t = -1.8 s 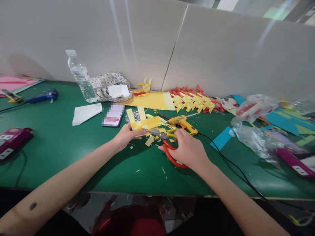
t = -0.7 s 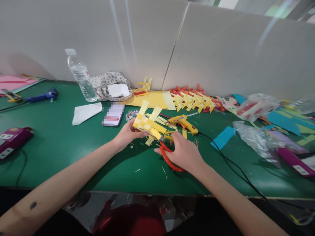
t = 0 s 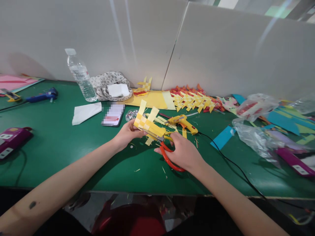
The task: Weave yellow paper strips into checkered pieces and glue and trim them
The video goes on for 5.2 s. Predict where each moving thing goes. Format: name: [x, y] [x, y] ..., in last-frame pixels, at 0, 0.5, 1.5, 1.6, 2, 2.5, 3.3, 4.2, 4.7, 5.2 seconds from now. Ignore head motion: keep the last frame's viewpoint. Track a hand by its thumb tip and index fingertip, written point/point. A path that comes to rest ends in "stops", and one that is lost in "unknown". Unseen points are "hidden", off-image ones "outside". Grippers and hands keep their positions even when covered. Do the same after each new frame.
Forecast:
red and yellow handled scissors: [165, 142] [165, 142] [167, 138] [168, 137] [166, 139] [165, 139] stops
yellow checkered woven paper piece: [147, 123] [146, 124] [144, 118] [141, 118] [138, 121] [137, 120] [136, 120] [141, 124] stops
left hand: [147, 133]/[146, 124] [148, 134]/[145, 125] [144, 126]/[144, 122] [145, 126]/[144, 122] [146, 129]/[146, 124] [143, 126]/[143, 123] [143, 126]/[143, 123] [147, 130]/[148, 125] stops
right hand: [160, 147]/[171, 145] [159, 148]/[172, 146] [162, 143]/[174, 140] [163, 141]/[175, 140] [160, 143]/[173, 141] [159, 143]/[173, 142] [159, 144]/[172, 144] [158, 143]/[171, 141] [157, 142]/[169, 142] [157, 144]/[171, 146]

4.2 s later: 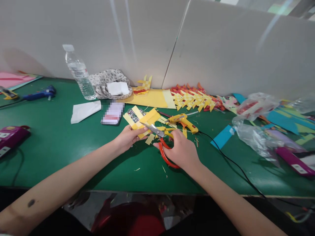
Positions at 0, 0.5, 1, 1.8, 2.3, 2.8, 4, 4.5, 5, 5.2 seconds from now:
red and yellow handled scissors: [164, 138] [164, 139] [164, 139] [164, 139] [164, 139] [164, 140] [168, 137] [171, 131] stops
yellow checkered woven paper piece: [141, 123] [141, 123] [141, 123] [141, 123] [142, 123] [142, 123] [140, 121] [139, 120] [149, 131] [152, 137]
left hand: [148, 129]/[148, 124] [149, 130]/[149, 125] [149, 130]/[150, 125] [149, 130]/[151, 125] [149, 130]/[150, 125] [149, 130]/[150, 125] [147, 126]/[147, 123] [146, 125]/[146, 120] [153, 136]/[152, 136] [157, 144]/[156, 144]
right hand: [158, 142]/[171, 141] [158, 142]/[170, 142] [158, 143]/[172, 145] [157, 144]/[173, 146] [158, 144]/[172, 147] [158, 144]/[172, 147] [161, 140]/[177, 144] [164, 138]/[179, 141] [163, 137]/[172, 137] [160, 141]/[169, 137]

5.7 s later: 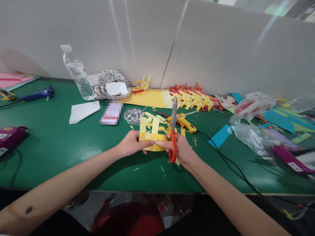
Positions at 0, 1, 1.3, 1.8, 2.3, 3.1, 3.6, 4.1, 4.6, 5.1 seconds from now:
red and yellow handled scissors: [173, 131] [186, 129] [183, 130] [173, 133] [167, 136] [162, 138] stops
yellow checkered woven paper piece: [152, 136] [152, 140] [154, 140] [149, 127] [149, 125] [136, 112] [137, 114] [138, 115] [136, 110] [136, 109]
left hand: [155, 143]/[155, 143] [154, 149]/[154, 147] [154, 149]/[154, 145] [140, 122]/[144, 121] [152, 137]/[150, 131] [140, 124]/[138, 113] [144, 126]/[141, 119] [144, 127]/[142, 121] [143, 127]/[140, 113] [144, 127]/[142, 114]
right hand: [158, 142]/[168, 137] [169, 128]/[176, 133] [164, 136]/[177, 135] [157, 142]/[166, 139] [153, 144]/[160, 139] [157, 146]/[166, 143] [156, 146]/[163, 141] [156, 145]/[165, 144] [154, 145]/[166, 146] [153, 146]/[167, 148]

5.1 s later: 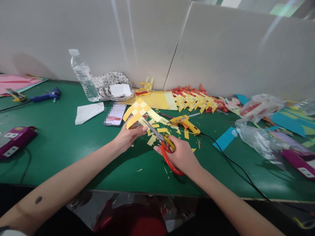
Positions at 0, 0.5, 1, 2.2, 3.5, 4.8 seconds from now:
yellow checkered woven paper piece: [140, 111] [142, 112] [142, 113] [146, 117] [147, 117] [137, 112]
left hand: [147, 129]/[146, 115] [149, 131]/[146, 116] [149, 133]/[147, 117] [152, 138]/[150, 122] [148, 126]/[145, 127] [139, 118]/[135, 119]

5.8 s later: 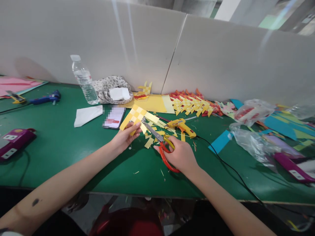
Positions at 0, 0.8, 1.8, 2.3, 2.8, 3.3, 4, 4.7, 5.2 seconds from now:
red and yellow handled scissors: [162, 142] [163, 141] [163, 145] [178, 131] [175, 137] [179, 133] [178, 135] [181, 134] [170, 140]
yellow checkered woven paper piece: [137, 117] [141, 122] [142, 123] [139, 120] [139, 118] [145, 125] [146, 151] [152, 151] [154, 157]
left hand: [139, 124]/[136, 125] [143, 127]/[139, 128] [144, 129]/[139, 129] [142, 127]/[137, 126] [139, 123]/[137, 122] [144, 130]/[143, 128] [147, 142]/[147, 142] [147, 133]/[153, 139] [146, 130]/[147, 128]
right hand: [157, 146]/[167, 147] [158, 146]/[168, 148] [161, 158]/[159, 158] [172, 131]/[170, 140] [176, 128]/[170, 146] [173, 130]/[171, 143] [165, 138]/[169, 143] [164, 144]/[174, 141] [167, 147]/[172, 143]

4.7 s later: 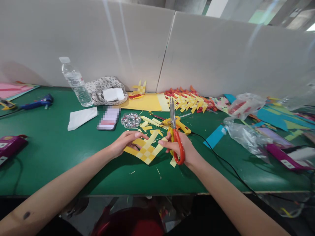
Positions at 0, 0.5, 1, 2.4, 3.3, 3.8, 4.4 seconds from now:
red and yellow handled scissors: [175, 132] [165, 138] [161, 141] [162, 140] [185, 129] stops
yellow checkered woven paper piece: [147, 150] [149, 156] [149, 156] [149, 156] [153, 136] [157, 136] [153, 136]
left hand: [141, 132]/[147, 138] [139, 129]/[141, 127] [139, 130]/[137, 131] [132, 122]/[133, 123] [144, 137]/[145, 130] [115, 114]/[115, 107] [139, 131]/[141, 137]
right hand: [158, 142]/[168, 138] [162, 145]/[167, 141] [166, 149]/[165, 145] [164, 146]/[165, 144] [165, 132]/[177, 132] stops

